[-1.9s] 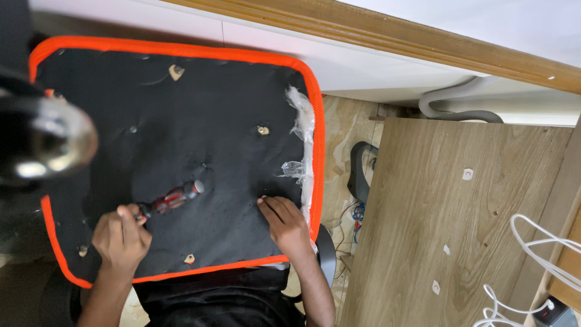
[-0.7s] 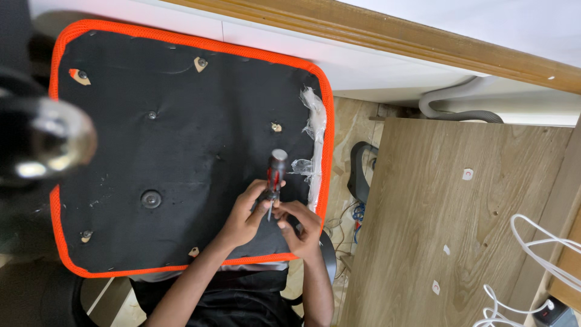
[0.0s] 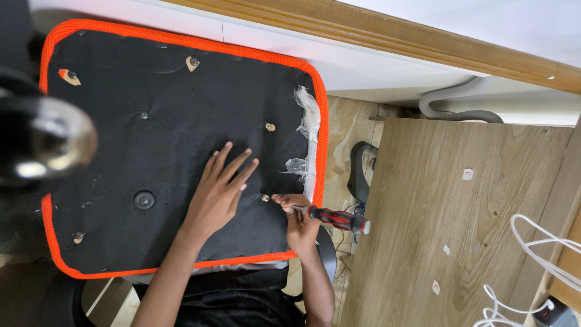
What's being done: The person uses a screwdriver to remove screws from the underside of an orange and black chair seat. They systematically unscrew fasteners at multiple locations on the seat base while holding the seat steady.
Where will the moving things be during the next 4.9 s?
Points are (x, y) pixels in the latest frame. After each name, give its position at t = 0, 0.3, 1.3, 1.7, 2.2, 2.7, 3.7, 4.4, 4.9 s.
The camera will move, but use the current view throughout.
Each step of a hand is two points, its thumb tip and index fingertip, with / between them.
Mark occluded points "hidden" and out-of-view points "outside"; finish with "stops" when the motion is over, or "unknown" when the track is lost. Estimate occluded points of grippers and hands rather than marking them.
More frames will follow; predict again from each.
red and black screwdriver: (327, 216) (316, 218) (300, 225) (291, 227) (286, 239) (280, 229) (273, 224) (284, 217) (286, 218)
left hand: (245, 186)/(262, 163) (239, 181)/(242, 153) (260, 202)/(265, 184) (259, 201)/(264, 187) (256, 199)/(263, 188) (261, 206)/(259, 194) stops
right hand: (284, 205)/(283, 206) (281, 203)/(278, 203) (271, 205)/(269, 204) (271, 208)/(267, 207) (264, 216)/(260, 209) (260, 214)/(262, 204) (262, 222)/(262, 206) (263, 208)/(271, 199) (270, 206)/(275, 201)

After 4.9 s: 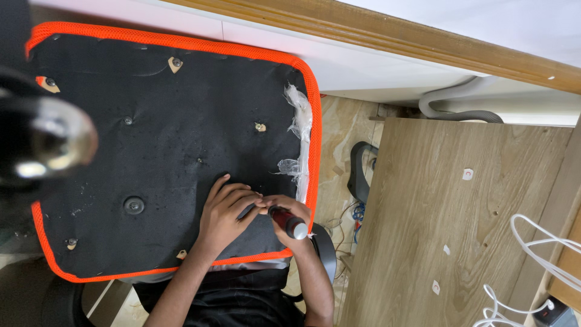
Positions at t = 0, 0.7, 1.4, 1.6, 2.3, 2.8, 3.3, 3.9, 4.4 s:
red and black screwdriver: (283, 219) (278, 225) (280, 216) (276, 221) (271, 225) (284, 219) (280, 219) (277, 216) (275, 222)
right hand: (267, 206)/(272, 202) (257, 213)/(265, 203) (256, 208)/(271, 202) (255, 215)/(264, 202) (256, 215)/(257, 203) (255, 215)/(263, 206) (254, 208)/(267, 202) stops

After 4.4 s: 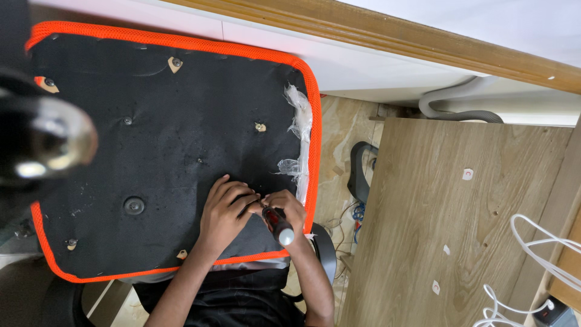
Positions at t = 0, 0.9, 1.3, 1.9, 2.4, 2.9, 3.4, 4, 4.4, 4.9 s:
red and black screwdriver: (275, 222) (280, 214) (276, 216) (273, 205) (270, 223) (275, 215) (272, 215) (265, 191) (276, 216) (282, 222)
right hand: (253, 207)/(269, 200) (263, 209)/(257, 195) (251, 216)/(261, 203) (255, 210)/(260, 195) (251, 206)/(262, 197) (257, 206)/(269, 200) (262, 204)/(268, 201) (308, 210)/(258, 176) (260, 244)/(279, 231) (279, 220)/(279, 217)

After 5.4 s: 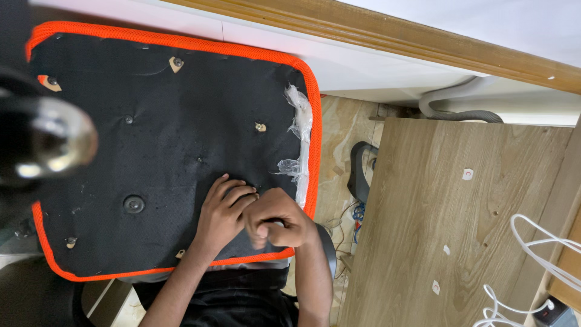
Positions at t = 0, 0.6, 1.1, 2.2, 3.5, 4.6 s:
red and black screwdriver: (275, 221) (282, 220) (276, 219) (277, 231) (303, 204) (293, 202)
left hand: (255, 206)/(254, 196) (256, 201)/(257, 196) (255, 202)/(255, 196) (254, 202)/(256, 195) (256, 199)/(254, 194) (149, 215)/(147, 195)
right hand: (261, 228)/(270, 236) (299, 222)/(280, 224) (265, 215)/(263, 223) (261, 247)/(281, 221) (314, 214)/(324, 190) (297, 212)/(306, 190)

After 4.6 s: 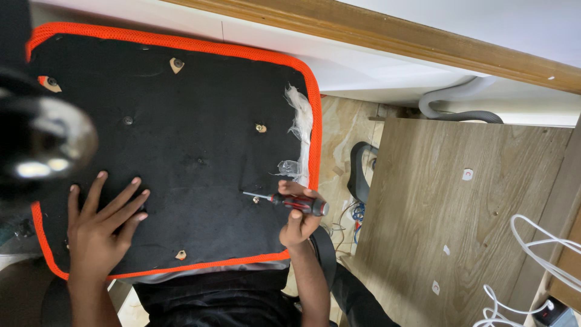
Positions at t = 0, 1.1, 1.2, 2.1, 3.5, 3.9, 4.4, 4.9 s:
black chair seat with orange trim: (172, 154) (177, 151) (177, 151) (198, 155) (201, 155) (201, 154) (204, 155) (232, 161)
red and black screwdriver: (292, 202) (295, 207) (295, 207) (310, 203) (78, 256) (52, 271) (29, 285) (68, 281)
left hand: (148, 214)/(145, 194) (145, 209)/(131, 195) (145, 209)/(131, 194) (165, 210)/(154, 194) (86, 235)/(86, 221) (83, 238)/(87, 216) (73, 212)/(68, 181) (120, 227)/(99, 183)
right hand: (296, 212)/(305, 189) (296, 219)/(309, 196) (296, 218)/(307, 195) (319, 213)/(325, 188) (68, 259)/(72, 237) (53, 274)/(50, 256) (39, 282)/(34, 270) (74, 282)/(69, 267)

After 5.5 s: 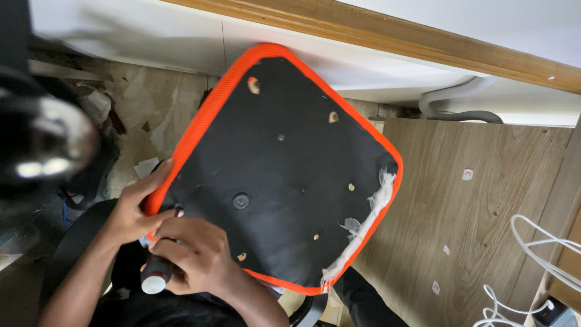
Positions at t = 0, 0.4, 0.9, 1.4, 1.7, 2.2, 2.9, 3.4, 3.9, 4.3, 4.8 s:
black chair seat with orange trim: (277, 175) (294, 182) (300, 186) (301, 183) (299, 184) (295, 185) (295, 186) stops
red and black screwdriver: (161, 265) (195, 224) (210, 182) (231, 172) (230, 164) (210, 180) (215, 188) (215, 178) (213, 181) (214, 192) (216, 183)
left hand: (176, 213)/(169, 163) (197, 178)/(209, 127) (212, 170)/(214, 147) (209, 148)/(223, 131) (194, 152)/(214, 136) (206, 176)/(205, 154) (207, 171)/(205, 160) (206, 166)/(203, 159) (211, 168)/(203, 160) (210, 172)/(206, 161) (211, 168)/(204, 160)
right hand: (146, 264)/(155, 246) (181, 223)/(194, 204) (203, 184)/(220, 156) (220, 174)/(238, 159) (214, 169)/(236, 150) (185, 179)/(208, 164) (197, 190)/(212, 169) (218, 194)/(224, 177) (202, 178)/(228, 176) (200, 182)/(228, 166) (204, 193)/(218, 173)

